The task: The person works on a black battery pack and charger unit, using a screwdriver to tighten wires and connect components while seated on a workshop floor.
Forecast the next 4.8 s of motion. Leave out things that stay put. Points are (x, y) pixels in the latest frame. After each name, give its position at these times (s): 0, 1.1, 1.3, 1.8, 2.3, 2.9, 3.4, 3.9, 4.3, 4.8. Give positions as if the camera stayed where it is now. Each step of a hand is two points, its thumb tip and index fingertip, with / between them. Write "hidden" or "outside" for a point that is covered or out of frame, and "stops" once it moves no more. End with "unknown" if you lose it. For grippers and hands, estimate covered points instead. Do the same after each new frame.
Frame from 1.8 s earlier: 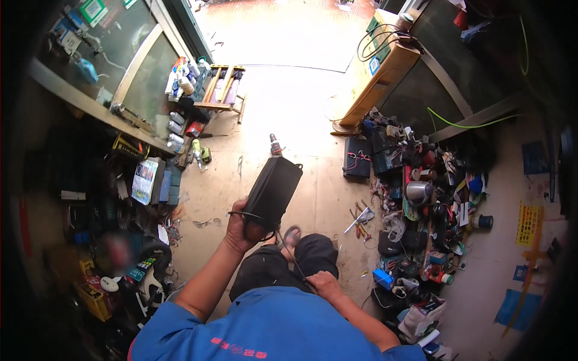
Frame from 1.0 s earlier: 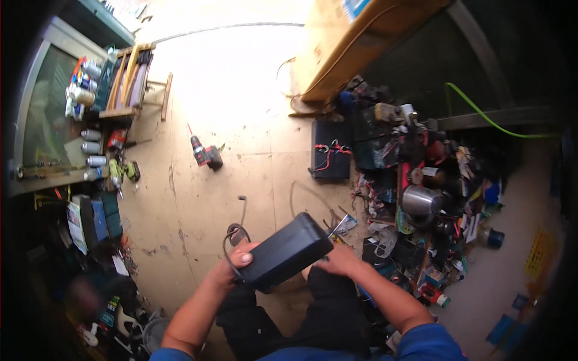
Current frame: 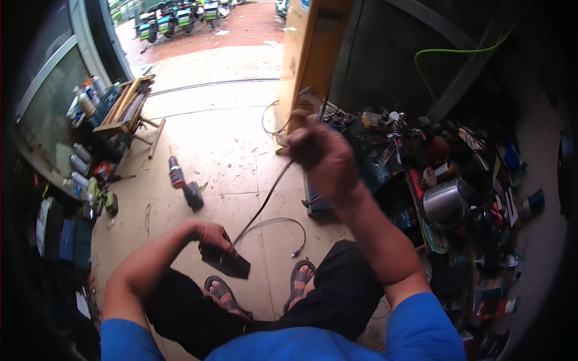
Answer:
black charger with cables: (226, 262) (248, 195) (302, 154) (350, 165) (346, 172) (347, 166) stops
battery lead with black socket: (309, 204) (309, 204) (309, 204) (309, 204) (309, 204) (309, 204) (318, 206) (336, 200) (344, 194) (344, 196)
left hand: (232, 256)/(228, 257) (179, 168)/(225, 190) (213, 164)/(267, 185) (291, 201)/(294, 194) (297, 256)/(302, 247) (308, 216)/(303, 207) (320, 203)/(319, 207) (335, 196)/(336, 201) (340, 192)/(346, 194) (340, 195)/(345, 196)
right hand: (316, 121)/(296, 115) (283, 188)/(288, 197) (334, 153)/(330, 168) (368, 160)/(367, 169) (359, 171)/(358, 180) (357, 182)/(359, 184) (350, 197)/(347, 194) (362, 200)/(359, 192) (348, 202)/(345, 201) (348, 203)/(344, 202)

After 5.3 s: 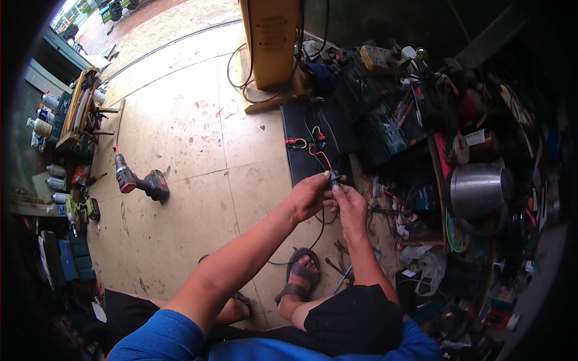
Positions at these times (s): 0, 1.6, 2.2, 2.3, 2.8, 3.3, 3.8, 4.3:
left hand: (328, 172)/(342, 178) (307, 206)/(300, 205) (244, 251)/(244, 232) (218, 271)/(219, 249) (193, 276)/(197, 251) (198, 265)/(202, 235) (157, 235)/(155, 219) (158, 232)/(151, 224)
right hand: (338, 186)/(331, 187) (321, 201)/(326, 186) (412, 66)/(412, 61) (405, 58)/(408, 56) (386, 58)/(390, 55) (367, 35)/(380, 30) (229, 189)/(233, 169) (322, 202)/(325, 189)

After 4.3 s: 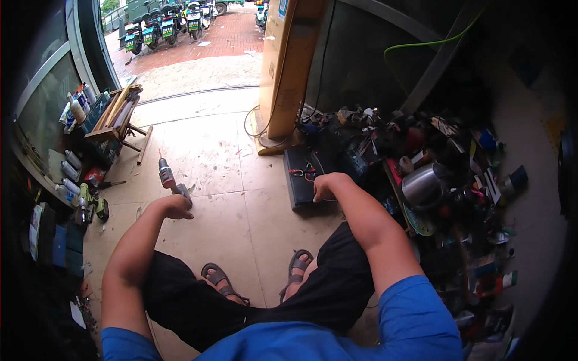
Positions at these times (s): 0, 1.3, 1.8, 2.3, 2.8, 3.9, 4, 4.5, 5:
crumpled blue and white wrapper: (354, 256) (354, 256) (354, 256) (354, 256) (354, 256) (354, 256) (354, 261) (377, 244) (370, 237)
left hand: (193, 218)/(185, 214) (191, 227)/(186, 219) (193, 228)/(189, 220) (193, 229)/(189, 222) (189, 229)/(187, 221) stops
right hand: (318, 200)/(319, 195) (373, 154)/(376, 158) (369, 153)/(374, 157) (366, 154)/(372, 150) (365, 224)/(370, 218) (352, 270)/(360, 268) (351, 271)/(356, 271) (382, 255)/(384, 249) (371, 241)/(378, 237)

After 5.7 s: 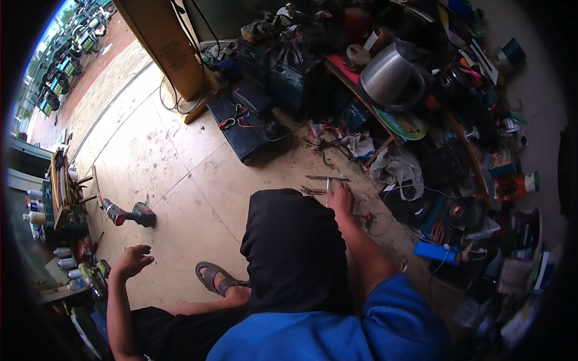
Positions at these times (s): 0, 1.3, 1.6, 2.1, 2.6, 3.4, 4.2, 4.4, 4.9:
long metal T-wrench: (328, 187) (328, 187) (328, 187) (328, 187) (328, 187) (328, 187) (354, 199) (360, 198) (298, 202)
red-handled cutting pliers: (313, 191) (313, 191) (313, 191) (313, 191) (313, 191) (313, 191) (365, 178) (388, 163) (309, 155)
left hand: (152, 261)/(149, 249) (154, 258)/(150, 249) (156, 259)/(152, 249) (160, 257)/(157, 247) (157, 260)/(154, 251) (159, 256)/(156, 246) (156, 255)/(153, 242) (157, 254)/(155, 241) (178, 221)/(178, 201)
right hand: (331, 190)/(336, 181) (352, 141)/(353, 137) (341, 148)/(340, 146) (373, 127)/(372, 130) (374, 130)/(376, 137) (326, 203)/(338, 192) (366, 181)/(366, 179) (380, 169)/(376, 162) (290, 123)/(286, 112)

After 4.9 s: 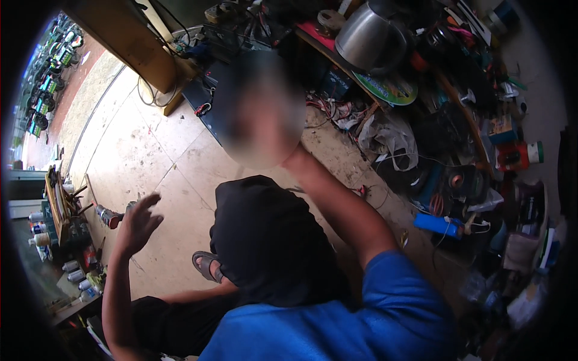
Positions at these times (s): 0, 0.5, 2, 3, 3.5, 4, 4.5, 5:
long metal T-wrench: (273, 183) (203, 195) (207, 215) (189, 229) (189, 239) stops
red-handled cutting pliers: (281, 132) (186, 142) (192, 189) (183, 206) (175, 205) stops
yellow-handled screwdriver: hidden hidden hidden (232, 151) (132, 204) (117, 249) (120, 245) hidden
screwdriver with dark red handle: hidden hidden hidden (232, 154) (130, 197) (110, 245) (109, 242) (119, 234)
small red-handled T-wrench: (361, 191) (361, 191) hidden (203, 195) (127, 264) (114, 306) (117, 292) (90, 234)
short metal socket wrench: hidden hidden hidden (211, 161) (145, 193) (82, 233) hidden hidden
left hand: (158, 221)/(155, 200) (199, 184)/(203, 170) (199, 199)/(202, 201) (171, 183)/(173, 187) (95, 179)/(125, 180) (103, 215)/(105, 202) (94, 208)/(111, 188) (105, 195)/(112, 188)
right hand: (245, 102)/(242, 91) (180, 161)/(186, 168) (331, 187)/(332, 183) (199, 135)/(198, 128) (109, 172)/(119, 183) (97, 194)/(97, 195) (97, 187)/(99, 182) (87, 126)/(93, 134)

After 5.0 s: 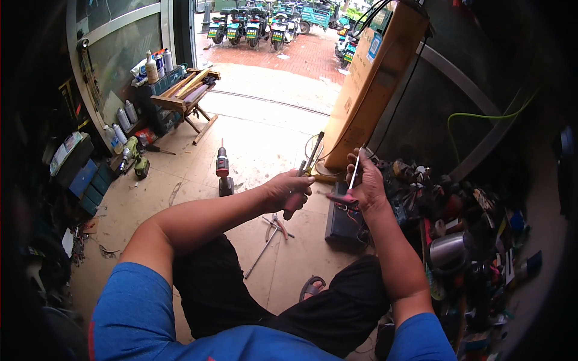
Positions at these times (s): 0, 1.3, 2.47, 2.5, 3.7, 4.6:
screwdriver with dark red handle: (293, 203) (328, 204) (323, 197) (329, 199) (293, 196) (254, 250)
small red-handled T-wrench: (343, 198) hidden (347, 219) (352, 221) (338, 204) (378, 212)
short metal socket wrench: hidden (302, 175) (269, 230) (269, 230) (269, 230) hidden
left hand: (313, 181)/(312, 182) (297, 185)/(301, 186) (274, 201)/(270, 202) (294, 190)/(290, 194) (311, 179)/(308, 192) (263, 246)/(260, 242)
right hand: (359, 154)/(351, 158) (326, 187)/(330, 197) (329, 184)/(330, 185) (335, 186)/(335, 187) (351, 173)/(340, 178) (376, 186)/(368, 189)

